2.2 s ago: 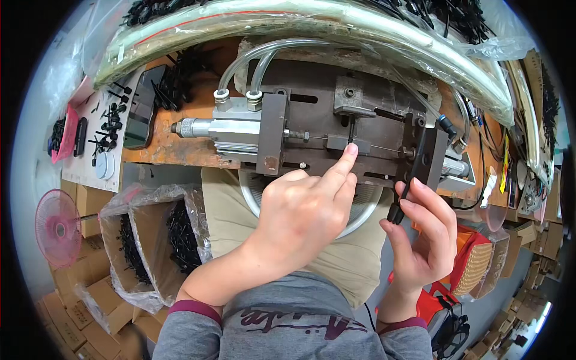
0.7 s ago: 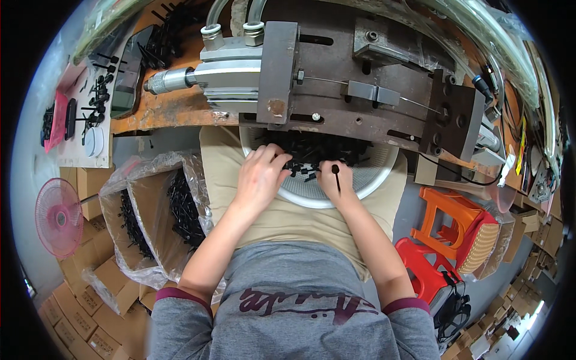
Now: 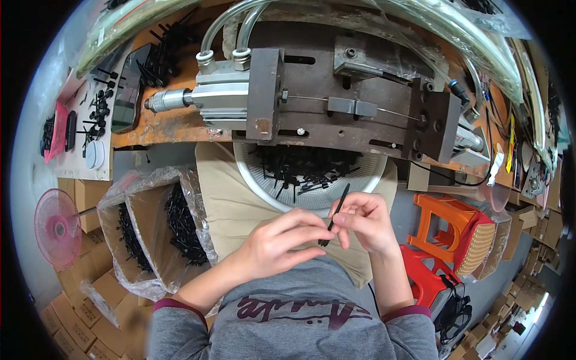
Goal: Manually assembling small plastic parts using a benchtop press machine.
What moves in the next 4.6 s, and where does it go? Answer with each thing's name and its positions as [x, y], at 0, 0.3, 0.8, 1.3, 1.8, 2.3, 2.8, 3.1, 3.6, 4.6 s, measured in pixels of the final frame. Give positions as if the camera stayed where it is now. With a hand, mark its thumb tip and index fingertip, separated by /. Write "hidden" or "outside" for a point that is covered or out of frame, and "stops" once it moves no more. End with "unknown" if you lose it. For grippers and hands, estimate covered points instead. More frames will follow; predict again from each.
black plastic pin: [336, 214] [339, 210] [350, 105] [353, 96] hidden hidden hidden hidden hidden hidden
black plastic pin: hidden hidden hidden outside [396, 74] [357, 94] [355, 93] [353, 93] hidden hidden
left hand: [320, 253]/[329, 235] [318, 250]/[331, 237] [333, 178]/[338, 160] [342, 165]/[346, 151] [364, 175]/[365, 74] [339, 177]/[350, 156] [335, 169]/[344, 151] [335, 170]/[344, 151] [368, 180]/[382, 139] [383, 130]/[413, 79]
right hand: [335, 216]/[330, 213] [349, 214]/[344, 194] unknown

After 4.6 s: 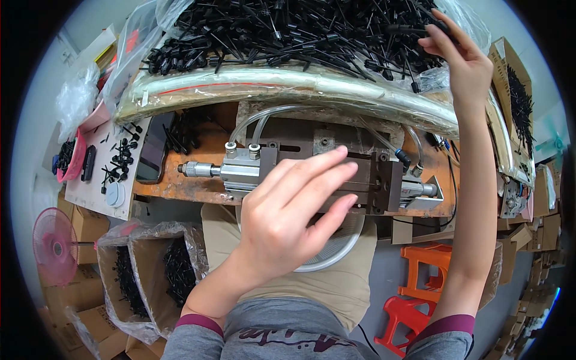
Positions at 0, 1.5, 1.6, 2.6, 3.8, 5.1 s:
black plastic pin: [414, 30] [327, 177] [327, 176] hidden hidden hidden
black plastic pin: hidden [302, 187] [302, 187] [344, 198] [323, 191] hidden
black plastic pin: hidden [298, 192] [298, 192] [321, 215] [311, 199] hidden
left hand: [339, 196]/[350, 165] [298, 244]/[292, 213] [298, 244]/[292, 212] [317, 253]/[320, 225] [313, 248]/[315, 222] [326, 228]/[336, 193]
right hand: [437, 34]/[434, 18] [318, 219]/[322, 208] [320, 219]/[323, 207] [331, 234]/[339, 211] [398, 117]/[402, 106] [371, 190]/[371, 170]

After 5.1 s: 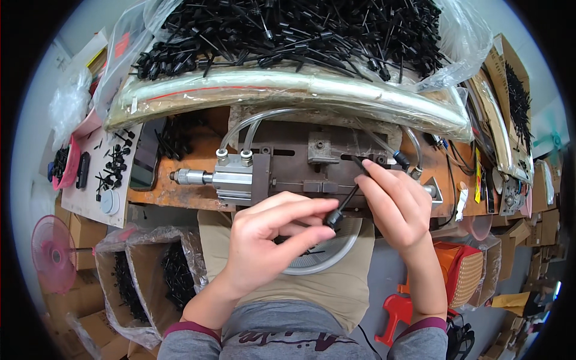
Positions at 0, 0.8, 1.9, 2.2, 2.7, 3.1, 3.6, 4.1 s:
black plastic pin: [345, 202] [321, 176] hidden hidden hidden hidden hidden hidden
black plastic pin: [362, 166] [389, 191] [321, 177] [321, 175] [314, 192] hidden hidden hidden
left hand: [321, 236]/[331, 200] [314, 230]/[318, 216] [313, 235]/[319, 219] [313, 232]/[320, 216] [309, 250]/[311, 235] [289, 281]/[295, 267] [293, 280]/[314, 250] [301, 282]/[313, 259]
right hand: [367, 195]/[367, 175] [378, 210]/[385, 179] [357, 226]/[356, 213] [352, 232]/[351, 219] [344, 240]/[342, 227] [333, 240]/[331, 231] [359, 247]/[357, 239] [361, 249]/[360, 239]

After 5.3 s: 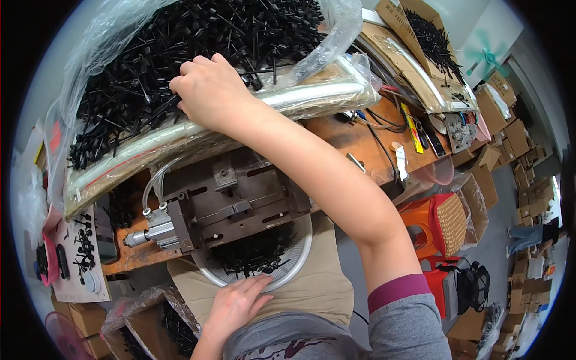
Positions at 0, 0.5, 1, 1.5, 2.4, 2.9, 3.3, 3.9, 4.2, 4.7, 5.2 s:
black plastic pin: hidden hidden hidden hidden [201, 93] [215, 101] [190, 189] [236, 199] stops
black plastic pin: hidden hidden hidden hidden hidden hidden hidden hidden [210, 60] [249, 48] [263, 209]
black plastic pin: hidden hidden hidden hidden hidden hidden hidden hidden hidden [255, 44] [269, 193]
left hand: [271, 298]/[268, 281] [284, 297]/[283, 275] [290, 289]/[281, 276] [290, 289]/[283, 278] [268, 285]/[267, 267] [250, 275]/[241, 258] [209, 235]/[190, 215] [256, 247]/[250, 234] stops
right hand: [189, 97]/[184, 97] [201, 100]/[189, 81] [220, 86]/[206, 74] [217, 88]/[207, 76] [207, 94]/[206, 87] [214, 99]/[218, 101] [200, 189]/[201, 188] [192, 85]/[197, 76] [214, 75]/[223, 65] [239, 55]/[234, 52] [272, 195]/[249, 175]

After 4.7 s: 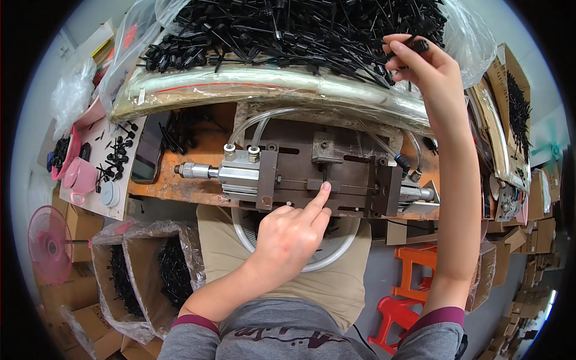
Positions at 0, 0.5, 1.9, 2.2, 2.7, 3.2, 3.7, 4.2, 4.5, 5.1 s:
black plastic pin: [405, 47] [362, 201] [323, 177] [323, 180] hidden hidden hidden hidden hidden hidden
black plastic pin: [412, 48] [376, 189] [356, 208] [345, 199] [323, 176] [325, 176] hidden hidden hidden hidden
black plastic pin: hidden hidden hidden hidden hidden hidden hidden hidden [380, 39] [413, 43]
left hand: [319, 228]/[322, 215] [316, 229]/[320, 213] [315, 228]/[319, 215] [315, 234]/[319, 220] [292, 283]/[296, 272] [308, 274]/[319, 245] [307, 284]/[318, 264] [307, 281]/[315, 270] [306, 280]/[317, 270] [311, 279]/[323, 266]
right hand: [395, 48]/[387, 41] [372, 191]/[369, 164] [345, 233]/[347, 218] [340, 236]/[341, 220] [326, 232]/[323, 211] [321, 230]/[322, 213] [355, 65]/[353, 26] [341, 57]/[340, 38] [375, 45]/[377, 37] [435, 19]/[424, 16]

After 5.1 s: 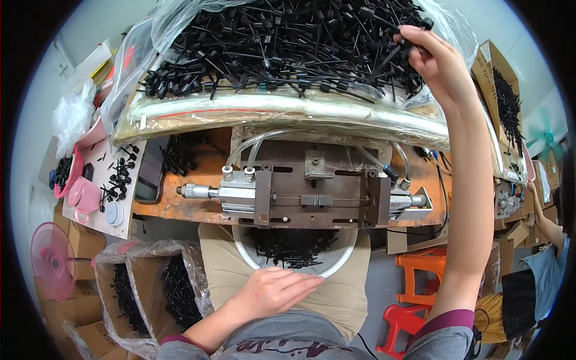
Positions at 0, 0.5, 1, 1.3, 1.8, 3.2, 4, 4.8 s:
black plastic pin: [392, 56] [318, 254] [316, 196] [316, 191] [314, 203] hidden hidden hidden
black plastic pin: [403, 36] [341, 266] [393, 206] [375, 211] [329, 226] hidden hidden hidden
black plastic pin: [405, 38] [347, 239] [375, 212] [391, 230] [337, 233] [316, 207] [317, 196] hidden
black plastic pin: [412, 32] [353, 224] [415, 211] [414, 243] [348, 275] [370, 224] [340, 225] [316, 192]
left hand: [309, 289]/[320, 277] [295, 278]/[303, 253] [310, 247]/[311, 234] [313, 242]/[315, 228] [325, 256]/[330, 236] [313, 256]/[317, 238] [313, 249]/[315, 234] [313, 287]/[310, 276]
right hand: [410, 29]/[400, 27] [340, 248]/[333, 235] [394, 213]/[399, 196] [378, 232]/[399, 222] [335, 268]/[331, 253] [340, 238]/[355, 217] [335, 256]/[336, 242] [317, 242]/[316, 229]

